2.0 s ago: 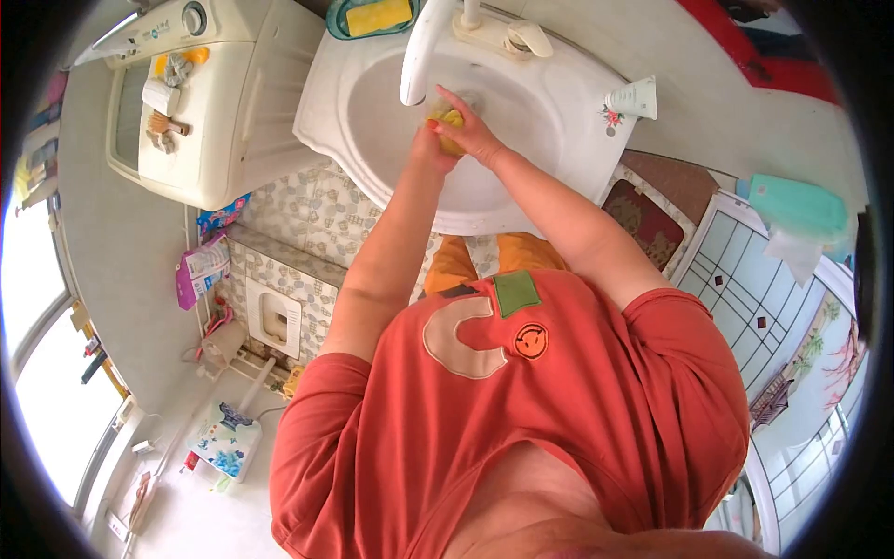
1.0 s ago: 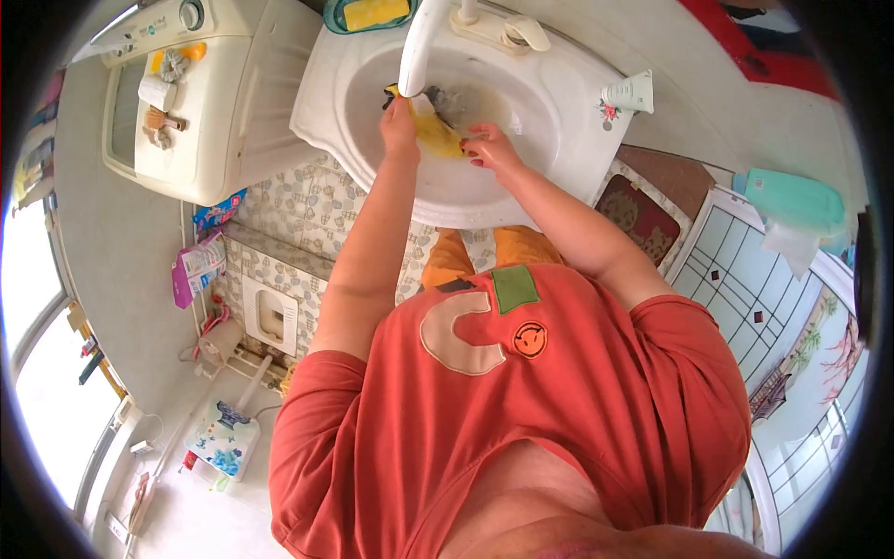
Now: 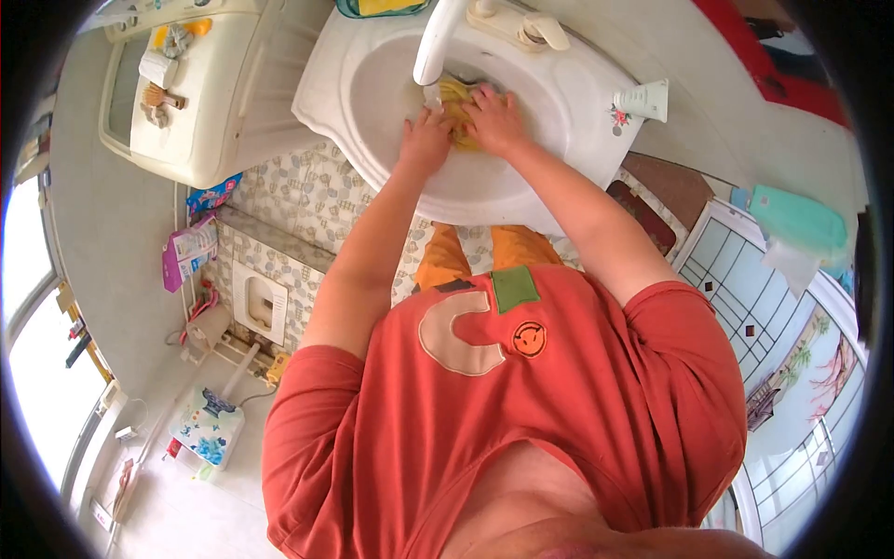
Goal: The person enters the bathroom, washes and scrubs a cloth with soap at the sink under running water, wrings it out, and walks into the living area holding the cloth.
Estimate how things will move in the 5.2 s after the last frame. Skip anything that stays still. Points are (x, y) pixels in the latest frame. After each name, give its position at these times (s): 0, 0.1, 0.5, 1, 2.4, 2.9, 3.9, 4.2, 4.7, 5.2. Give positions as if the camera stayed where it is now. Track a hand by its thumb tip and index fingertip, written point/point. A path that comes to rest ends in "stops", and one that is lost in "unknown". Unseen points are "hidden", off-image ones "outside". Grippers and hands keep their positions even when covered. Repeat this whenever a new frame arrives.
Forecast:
yellow cloth with dark trim: (458, 112) (462, 114) (460, 124) (453, 109) (441, 125) (444, 109) (447, 116) (426, 128) (444, 130) (431, 136)
left hand: (449, 139)/(453, 115) (442, 132)/(437, 111) (444, 115)/(463, 111) (453, 100)/(462, 101) (438, 102)/(458, 102) (424, 118)/(414, 101) (414, 94)/(420, 89) (416, 110)/(425, 106) (424, 109)/(442, 105) (406, 119)/(423, 112)
right hand: (471, 126)/(464, 100) (470, 96)/(472, 71) (437, 132)/(447, 125) (457, 110)/(462, 117) (440, 108)/(447, 113) (468, 107)/(471, 104) (458, 82)/(455, 79) (421, 119)/(422, 120) (477, 95)/(477, 90) (473, 97)/(472, 92)

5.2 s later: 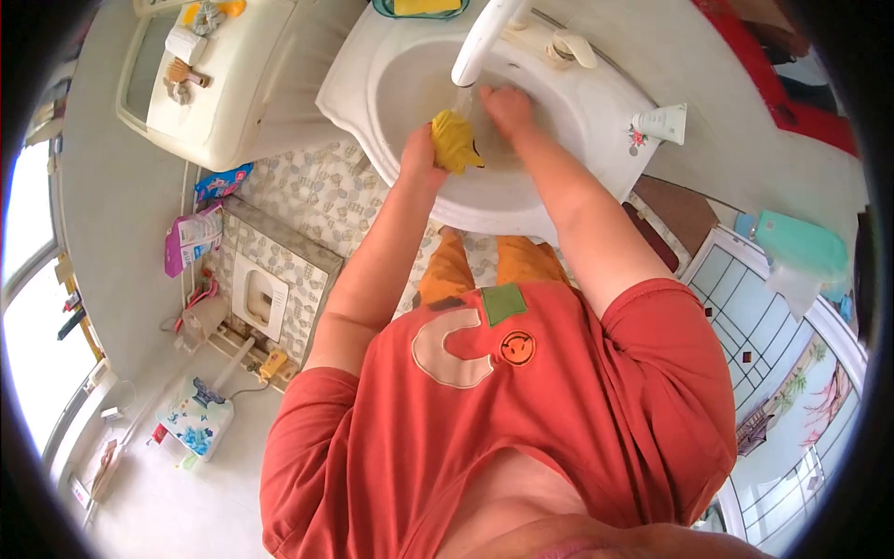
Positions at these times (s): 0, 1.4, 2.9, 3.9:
yellow cloth with dark trim: (454, 141) (474, 121) (476, 125) (481, 114)
left hand: (431, 122)/(448, 116) (460, 105)/(477, 106) (461, 108)/(470, 105) (464, 110)/(478, 105)
right hand: (496, 107)/(496, 102) (467, 98)/(481, 97) (476, 103)/(483, 107) (444, 130)/(453, 127)

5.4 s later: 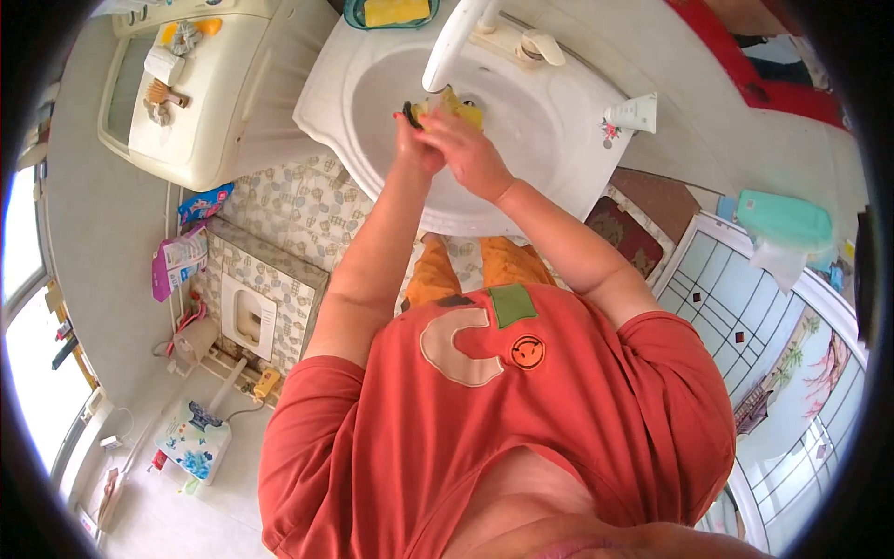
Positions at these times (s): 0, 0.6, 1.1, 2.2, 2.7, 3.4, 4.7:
yellow cloth with dark trim: (446, 110) (439, 119) (461, 115) (440, 108) (424, 136) (448, 113) (395, 193)
left hand: (409, 109)/(439, 102) (414, 95)/(432, 90) (459, 135)/(453, 111) (451, 90)/(439, 96) (377, 111)/(411, 114) (462, 79)/(459, 107) (307, 167)/(329, 165)
right hand: (445, 146)/(424, 133) (511, 125)/(519, 92) (455, 124)/(446, 115) (431, 137)/(441, 129) (434, 140)/(412, 144) (428, 138)/(437, 140) (472, 148)/(461, 122)

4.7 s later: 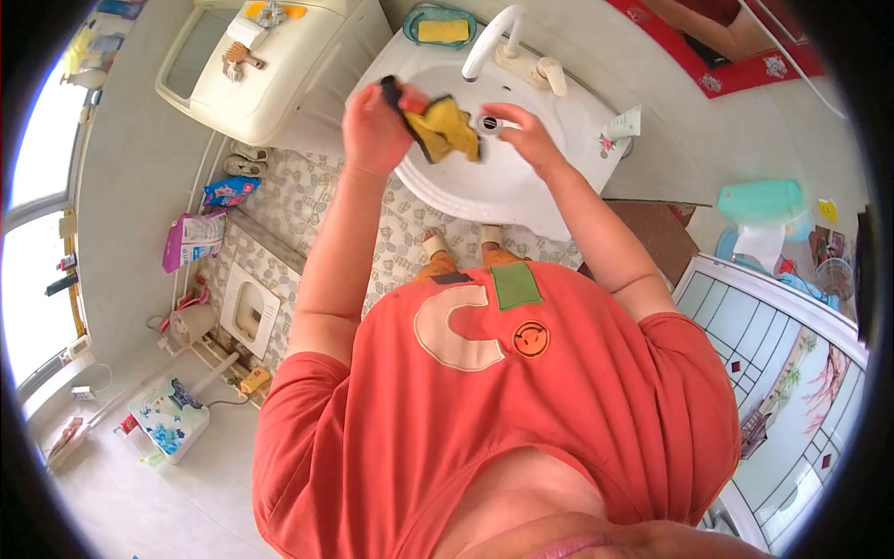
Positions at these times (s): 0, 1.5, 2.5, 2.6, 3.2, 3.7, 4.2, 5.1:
yellow cloth with dark trim: (439, 124) (452, 146) (441, 173) (439, 163) (474, 137) (521, 219) (706, 364) (772, 345)
left hand: (383, 93)/(396, 97) (354, 130)/(354, 123) (373, 157)/(373, 152) (367, 153)/(370, 151) (371, 115)/(385, 114) (445, 171)/(451, 170) (704, 260)/(709, 244) (780, 323)/(779, 322)
right hand: (492, 126)/(486, 109) (522, 108)/(520, 95) (502, 134)/(496, 132) (509, 126)/(501, 124) (570, 139)/(571, 139) (536, 244)/(541, 217) (696, 351)/(717, 335) (779, 344)/(784, 330)

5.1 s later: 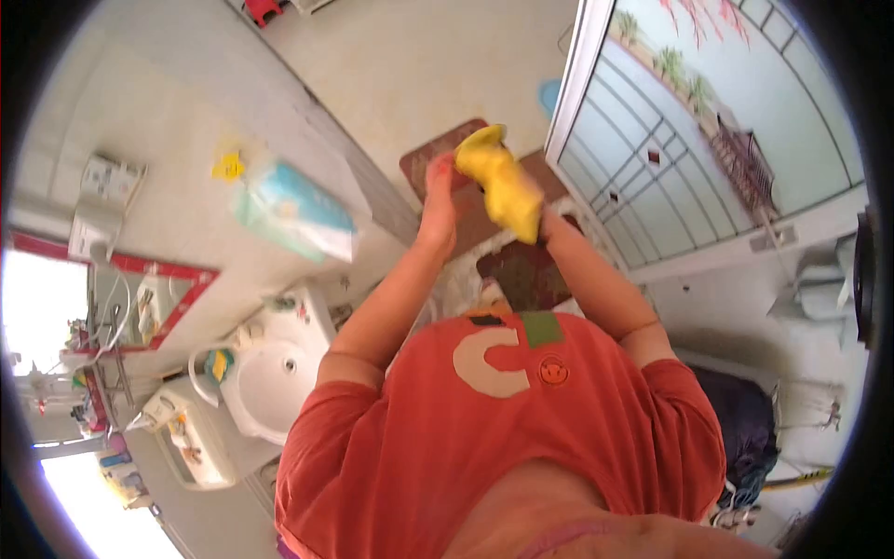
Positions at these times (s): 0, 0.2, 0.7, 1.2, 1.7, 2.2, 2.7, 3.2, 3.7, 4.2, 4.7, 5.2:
yellow cloth with dark trim: (500, 184) (484, 158) (481, 43) (445, 5) (385, 5) outside outside outside (242, 8) (226, 17) (198, 44) (176, 65)
left hand: (461, 170)/(476, 160) (473, 114)/(500, 108) (467, 9)/(484, 1) (429, 4)/(411, 3) (358, 10)/(356, 14) outside outside (239, 12)/(240, 12) (223, 13)/(226, 13) (208, 27)/(211, 28) (183, 55)/(183, 57) (167, 77)/(162, 80)
right hand: (483, 181)/(468, 164) (495, 93)/(472, 89) (471, 2)/(462, 0) outside outside/(380, 0) outside outside outside outside (240, 5)/(238, 6) (212, 28)/(210, 29) (181, 51)/(181, 53)

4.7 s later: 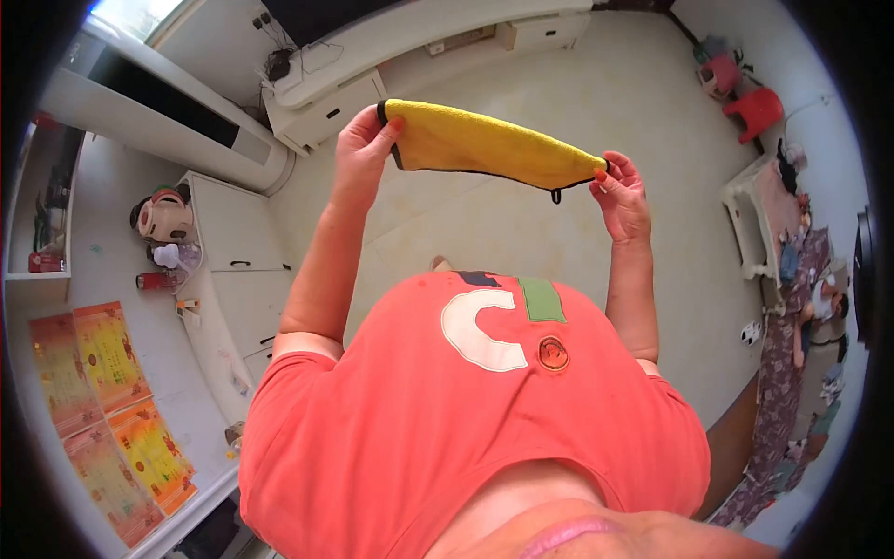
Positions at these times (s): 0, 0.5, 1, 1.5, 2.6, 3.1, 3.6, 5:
yellow cloth with dark trim: (492, 145) (387, 72) (289, 88) (320, 159) (226, 225) (233, 189) (270, 132) (235, 185)
left hand: (394, 116)/(400, 108) (306, 90)/(296, 69) (203, 165)/(218, 149) (289, 232)/(288, 220) (215, 376)/(214, 367) unknown
right hand: (600, 169)/(605, 152) (495, 41)/(496, 36) outside (333, 128)/(301, 138) (202, 207)/(204, 224) (190, 161)/(186, 181) (238, 114)/(232, 128) (249, 213)/(213, 211)

